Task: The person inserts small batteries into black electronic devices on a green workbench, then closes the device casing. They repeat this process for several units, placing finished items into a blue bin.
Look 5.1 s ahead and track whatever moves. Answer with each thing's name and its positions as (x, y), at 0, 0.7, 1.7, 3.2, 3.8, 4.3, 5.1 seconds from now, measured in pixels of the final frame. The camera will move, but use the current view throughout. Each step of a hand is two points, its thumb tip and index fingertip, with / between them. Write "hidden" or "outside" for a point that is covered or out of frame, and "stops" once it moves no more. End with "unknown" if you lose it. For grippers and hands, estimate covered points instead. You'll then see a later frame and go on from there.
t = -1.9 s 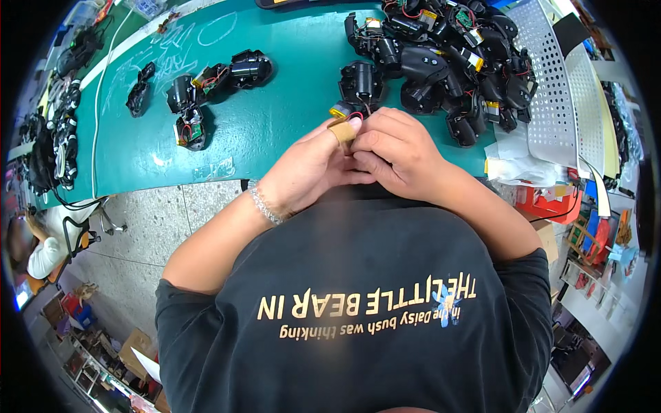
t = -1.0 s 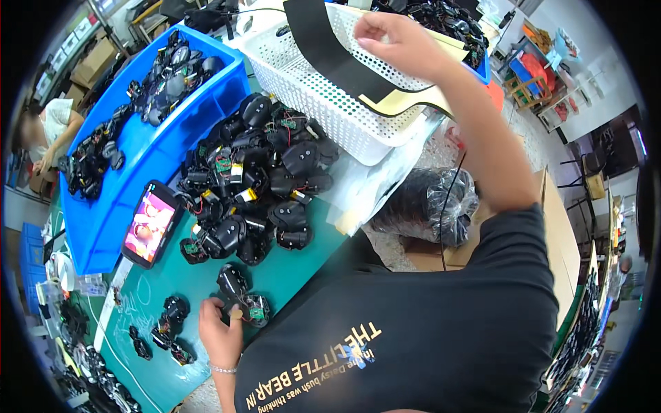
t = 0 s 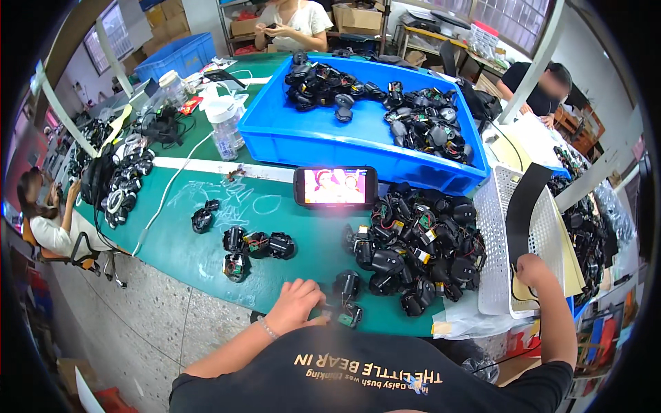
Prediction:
open black mouse casing: (348, 299) (342, 299) (358, 298) (351, 278) (357, 280) (353, 281) (346, 290)
small silver battery with yellow tape: hidden (320, 291) (354, 281) (357, 290) (356, 293) (364, 310) (361, 287)
short black foam strip: hidden (532, 245) (363, 285) (366, 293) (370, 293) (369, 305) (365, 288)
left hand: (326, 320)/(321, 305) (328, 297)/(324, 288) (358, 298)/(350, 277) (362, 306)/(355, 289) (361, 302)/(358, 291) (351, 313)/(358, 306) (355, 299)/(344, 273)
right hand: (520, 273)/(521, 272) (540, 246)/(537, 245) (357, 288)/(366, 279) (356, 295)/(371, 284) (371, 292)/(373, 285) (371, 298)/(370, 293) (360, 292)/(368, 283)

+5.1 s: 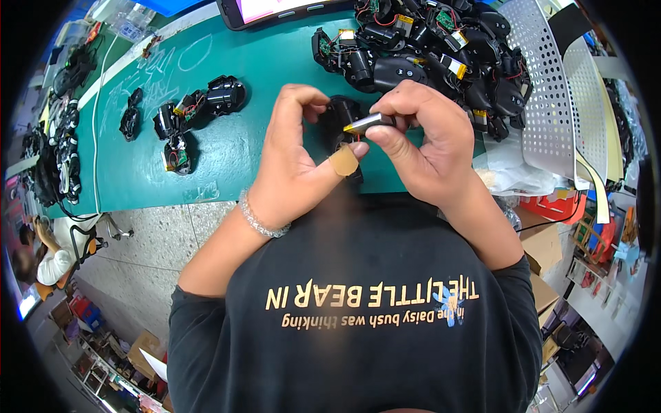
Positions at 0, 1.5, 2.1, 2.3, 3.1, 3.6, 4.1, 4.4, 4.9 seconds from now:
open black mouse casing: (341, 134) (325, 135) (325, 145) (326, 145) (329, 148) (336, 145) (331, 146) (323, 145) (313, 136)
small silver battery with yellow tape: (367, 123) (345, 132) (339, 130) (338, 130) (327, 133) (320, 130) (318, 124) (315, 120) (301, 115)
short black foam strip: (374, 124) (351, 133) (347, 131) (346, 132) hidden hidden hidden hidden hidden
left hand: (359, 145)/(330, 104) (324, 145)/(319, 124) (324, 148)/(325, 120) (323, 149)/(327, 121) (323, 153)/(325, 134) (320, 144)/(333, 121) (315, 138)/(325, 126) (305, 137)/(320, 123) (300, 131)/(308, 112)
right hand: (366, 133)/(378, 114) (346, 138)/(351, 127) (340, 138)/(346, 129) (340, 137)/(346, 128) (343, 139)/(342, 132) (335, 126)/(349, 129) (326, 121)/(341, 124) (326, 125)/(336, 125) (316, 113)/(323, 107)

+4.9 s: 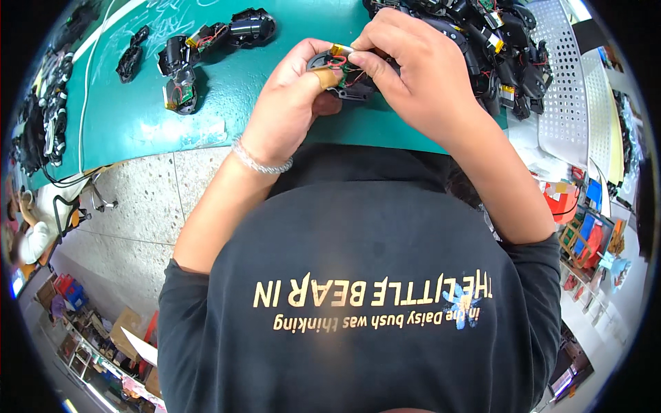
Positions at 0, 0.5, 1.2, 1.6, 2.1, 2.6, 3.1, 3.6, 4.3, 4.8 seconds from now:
open black mouse casing: (349, 78) (353, 71) (359, 71) (355, 77) (314, 63) (294, 72) (290, 78) (217, 60) (229, 52) (229, 52)
open black mouse casing: (180, 74) (180, 74) (180, 74) (180, 74) (180, 74) (180, 74) (155, 70) (161, 52) stops
open black mouse casing: (233, 34) (233, 34) (233, 34) (233, 34) (233, 34) (233, 34) (233, 34) (194, 31) (205, 30) (205, 30)
open black mouse casing: (384, 2) (384, 2) (384, 2) (384, 2) (384, 2) (384, 2) (384, 2) (384, 2) (384, 13) (385, 20)
small silver battery with yellow tape: (345, 51) (358, 48) (357, 45) (352, 51) (293, 49) (274, 58) (277, 68) (210, 49) (205, 50) (205, 50)
left hand: (337, 69)/(346, 54) (348, 72)/(349, 44) (345, 67)/(349, 37) (339, 72)/(347, 52) (290, 72)/(290, 43) (208, 109)/(171, 73) (153, 84)/(150, 74) (169, 71)/(166, 61) (369, 3)/outside (356, 5)/outside
right hand: (362, 50)/(371, 46) (351, 59)/(359, 43) (376, 52)/(383, 38) (371, 59)/(382, 57) (334, 77)/(332, 26) (317, 84)/(297, 51) (309, 90)/(285, 55) (230, 75)/(211, 32) (504, 22)/outside (409, 11)/outside

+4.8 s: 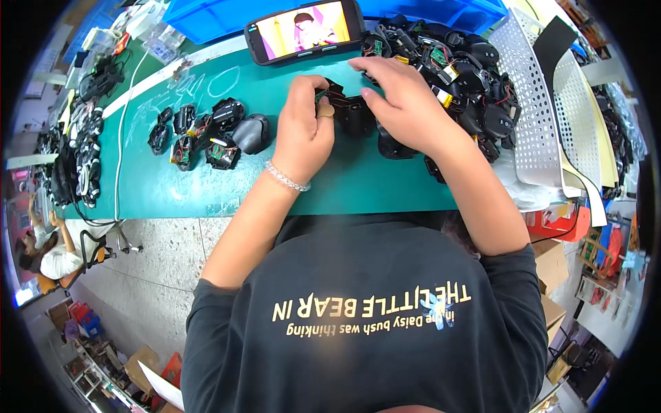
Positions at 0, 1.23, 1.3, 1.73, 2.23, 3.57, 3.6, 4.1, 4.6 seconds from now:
open black mouse casing: (346, 109) (337, 167) (341, 169) (362, 191) (402, 186) (398, 176) (398, 175) (412, 178) (413, 178)
small silver battery with yellow tape: (219, 142) (219, 142) (219, 142) (219, 142) (219, 142) (219, 142) (219, 142) (219, 142) (228, 157)
small silver battery with yellow tape: hidden (361, 115) (358, 119) (364, 159) (389, 131) (391, 121) (390, 121) (406, 121) hidden
left hand: (325, 98)/(323, 85) (313, 149)/(325, 142) (322, 149)/(333, 146) (359, 172)/(368, 156) (380, 133)/(378, 159) (390, 125)/(392, 152) (390, 124)/(392, 151) (405, 128)/(413, 145) (400, 124)/(418, 123)
right hand: (368, 93)/(356, 67) (352, 124)/(351, 107) (358, 124)/(358, 113) (366, 173)/(360, 141) (575, 128)/(574, 116) (576, 110)/(572, 109) (577, 109)/(573, 107) (587, 38)/(579, 22) (271, 163)/(247, 170)

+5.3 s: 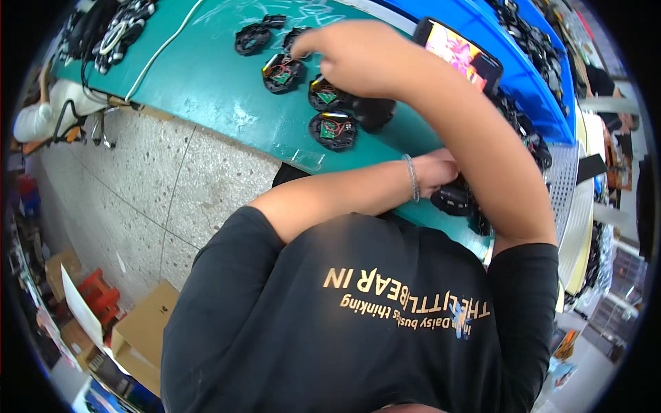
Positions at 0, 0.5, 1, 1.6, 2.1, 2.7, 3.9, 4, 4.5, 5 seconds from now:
open black mouse casing: (455, 194) (462, 203) (468, 217) (468, 224) (474, 208) (481, 235) (441, 215) (445, 209) (447, 182) (463, 184)
small silver battery with yellow tape: hidden (475, 151) (482, 174) (481, 181) (486, 188) (481, 211) (478, 178) (490, 177) (491, 179) (502, 187)
short black foam strip: hidden (502, 171) (495, 189) (501, 196) (490, 192) (500, 215) (478, 180) (493, 179) hidden hidden
left hand: (480, 163)/(488, 165) (476, 159)/(475, 171) (482, 190)/(486, 185) (479, 194)/(487, 186) (478, 194)/(484, 185) (481, 214)/(488, 217) (464, 182)/(467, 182) (463, 178)/(469, 182) (447, 168)/(468, 149) (447, 176)/(478, 165)
right hand: (331, 61)/(304, 51) (504, 176)/(525, 166) (490, 191)/(519, 186) (490, 196)/(521, 196) (484, 196)/(501, 183) (509, 226)/(507, 207) (477, 187)/(479, 179) (487, 186)/(492, 176) (484, 181)/(486, 170) (487, 170)/(490, 177)

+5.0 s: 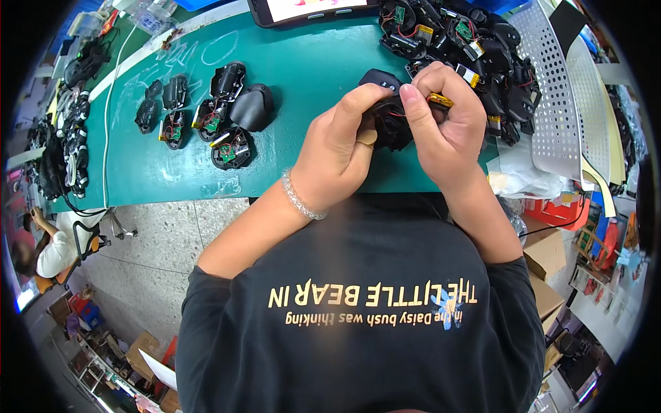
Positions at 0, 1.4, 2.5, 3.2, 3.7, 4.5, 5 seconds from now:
open black mouse casing: (386, 124) (369, 99) (356, 84) (353, 68) (377, 85) (370, 91) (370, 94)
small silver battery with yellow tape: (440, 100) (423, 49) (375, 35) (384, 12) (387, 24) (376, 54) (371, 62)
left hand: (366, 125)/(386, 91) (345, 90)/(342, 75) (345, 73)/(344, 68) (353, 62)/(348, 51) (358, 64)/(354, 56) (352, 74)/(346, 56) (352, 80)/(348, 59)
right hand: (403, 90)/(416, 97) (406, 52)/(411, 36) (362, 65)/(345, 48) (346, 38)/(345, 21) (389, 31)/(384, 7) (371, 65)/(385, 54) (373, 71)/(383, 60)

